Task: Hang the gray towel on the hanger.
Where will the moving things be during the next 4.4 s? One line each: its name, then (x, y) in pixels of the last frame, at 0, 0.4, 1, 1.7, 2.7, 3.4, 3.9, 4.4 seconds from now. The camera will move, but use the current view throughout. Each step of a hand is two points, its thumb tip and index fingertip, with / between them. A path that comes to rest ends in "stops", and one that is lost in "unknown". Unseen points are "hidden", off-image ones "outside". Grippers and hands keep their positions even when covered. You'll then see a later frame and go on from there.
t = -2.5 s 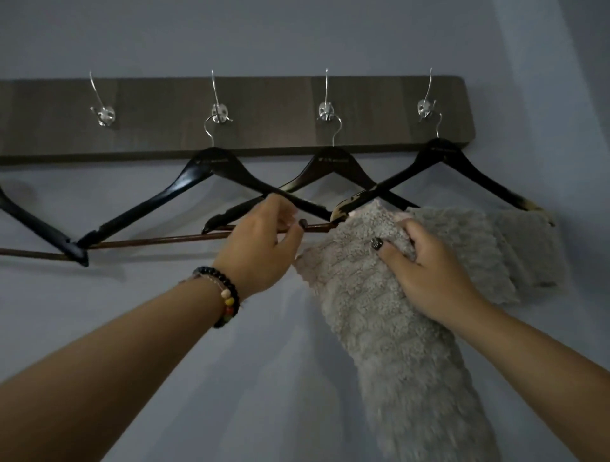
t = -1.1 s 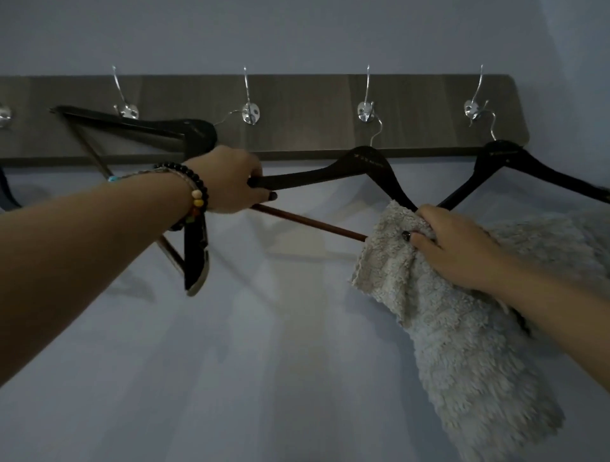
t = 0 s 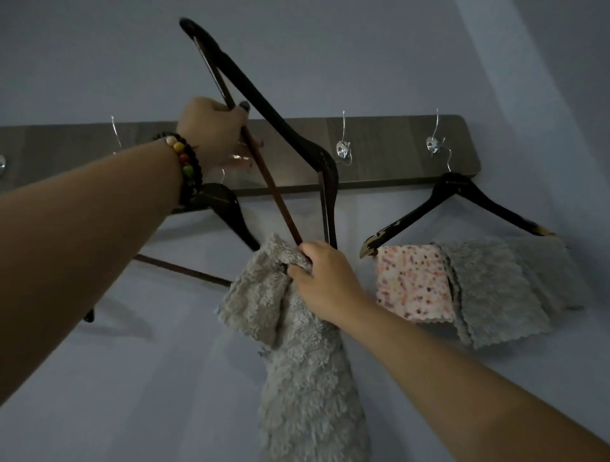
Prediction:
gray textured towel: (300, 352) (324, 345) (466, 344) (465, 357) (446, 284) (460, 280) (407, 308) (439, 281)
dark wooden hanger: (305, 157) (321, 159) (359, 195) (358, 203) (368, 194) (359, 185) (357, 200) (370, 202)
left hand: (244, 103)/(245, 118) (237, 115)/(241, 127) (308, 274)/(288, 254) (335, 265)/(337, 269) (378, 243)/(391, 248) (406, 244)/(370, 204) (387, 269)/(386, 266) (405, 292)/(407, 292)
right hand: (289, 261)/(292, 261) (320, 234)/(322, 243) (423, 269)/(421, 266) (428, 273)/(419, 255) (417, 208)/(432, 208) (435, 207)/(438, 216) (442, 251)/(446, 241) (456, 253)/(447, 257)

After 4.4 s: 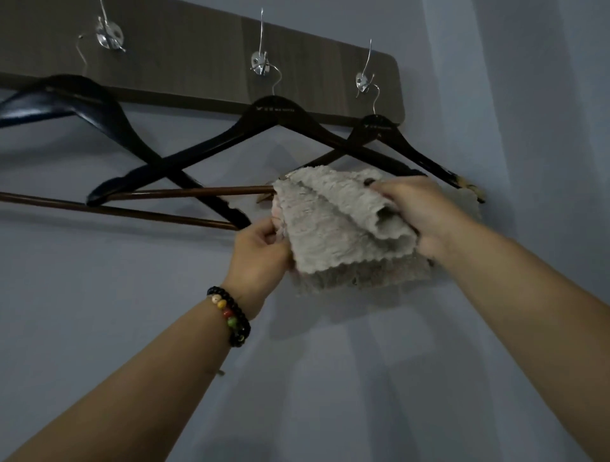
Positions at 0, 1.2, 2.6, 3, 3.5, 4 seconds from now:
gray textured towel: (343, 221) (358, 234) (356, 238) (351, 235) (373, 222) (389, 230)
dark wooden hanger: (274, 117) (278, 123) (280, 116) (282, 115) (293, 114) (301, 105)
left hand: (307, 231)/(308, 230) (308, 207)/(308, 196) (297, 175)/(294, 186) (292, 177)/(294, 184) (300, 177)/(301, 177) (309, 188)/(305, 178)
right hand: (364, 192)/(355, 198) (374, 198)/(370, 202) (322, 174)/(334, 178) (347, 203)/(352, 183) (408, 223)/(404, 225) (443, 258)/(444, 235)

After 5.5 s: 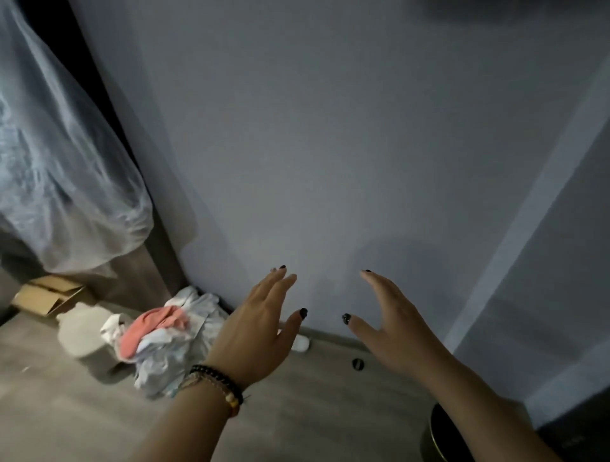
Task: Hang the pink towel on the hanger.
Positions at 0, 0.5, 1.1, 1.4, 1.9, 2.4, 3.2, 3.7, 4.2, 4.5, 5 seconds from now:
pink towel: (151, 327) (151, 327) (151, 327) (151, 327) (151, 327) (151, 327) (151, 285) (144, 228) (148, 216) (152, 226) (175, 258)
left hand: (307, 310)/(298, 267) (168, 329)/(169, 301) (95, 310)/(97, 293) (108, 284)/(106, 274) (148, 296)/(146, 292) (178, 331)/(180, 321) (141, 265)/(143, 260) (127, 198)/(126, 192) (129, 180)/(132, 165) (138, 198)/(135, 187) (183, 209)/(177, 211)
right hand: (346, 312)/(360, 263) (213, 327)/(222, 296) (135, 306)/(145, 292) (146, 279)/(150, 274) (167, 277)/(172, 275) (188, 306)/(192, 302) (167, 272)/(174, 269) (137, 219)/(144, 210) (152, 205)/(149, 206) (173, 203)/(167, 201) (201, 239)/(211, 227)

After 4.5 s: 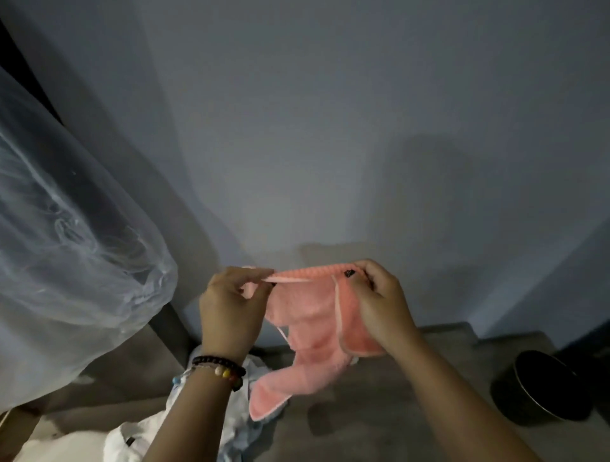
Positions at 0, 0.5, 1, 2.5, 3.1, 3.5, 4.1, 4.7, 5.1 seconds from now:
pink towel: (310, 324) (461, 384) outside outside outside outside outside outside outside
left hand: (268, 283)/(275, 268) (471, 298)/(468, 307) outside outside outside outside outside outside outside
right hand: (348, 276)/(344, 278) (478, 333)/(490, 309) outside outside outside outside outside outside outside

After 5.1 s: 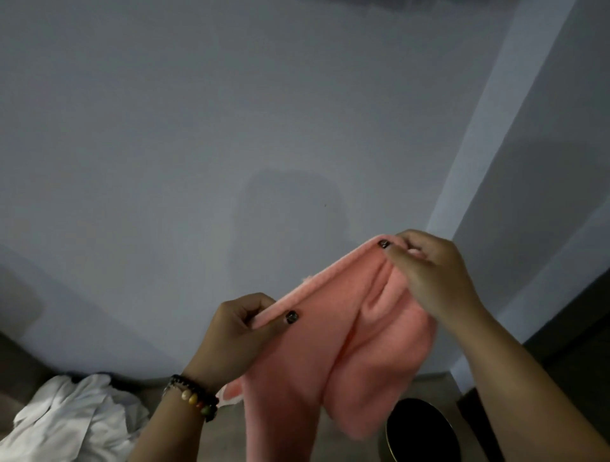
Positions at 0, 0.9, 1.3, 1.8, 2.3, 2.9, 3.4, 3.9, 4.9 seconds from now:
pink towel: (334, 338) (309, 338) (327, 314) (303, 334) (331, 351) (322, 365) (327, 370) (289, 308) (304, 294)
left hand: (293, 315)/(283, 323) (253, 316)/(249, 323) (246, 302)/(244, 306) (300, 305)/(296, 280) (330, 331)/(321, 291) (307, 315)/(307, 281) (292, 296)/(302, 282) (260, 220)/(274, 214) (225, 244)/(232, 247)
right hand: (381, 242)/(398, 263) (366, 240)/(368, 248) (384, 257)/(384, 259) (347, 284)/(332, 266) (335, 291)/(347, 298) (325, 295)/(324, 296) (313, 304)/(323, 308) (339, 341)/(345, 329) (391, 251)/(392, 244)

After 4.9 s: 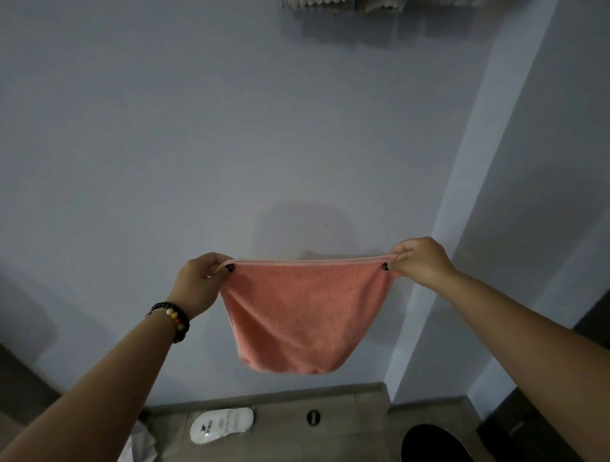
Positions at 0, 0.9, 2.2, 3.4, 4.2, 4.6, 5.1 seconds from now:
pink towel: (305, 312) (318, 310) (314, 330) (287, 340) (310, 318) (297, 312) (336, 334)
left hand: (228, 266)/(235, 268) (223, 257)/(231, 260) (280, 279)/(294, 278) (252, 282)/(258, 261) (270, 273)/(274, 268) (268, 228)/(272, 244) (317, 249)/(318, 249)
right hand: (389, 268)/(389, 262) (404, 252)/(404, 259) (332, 264)/(331, 268) (323, 303)/(348, 301) (325, 251)/(342, 256) (346, 235)/(351, 237) (311, 258)/(316, 250)

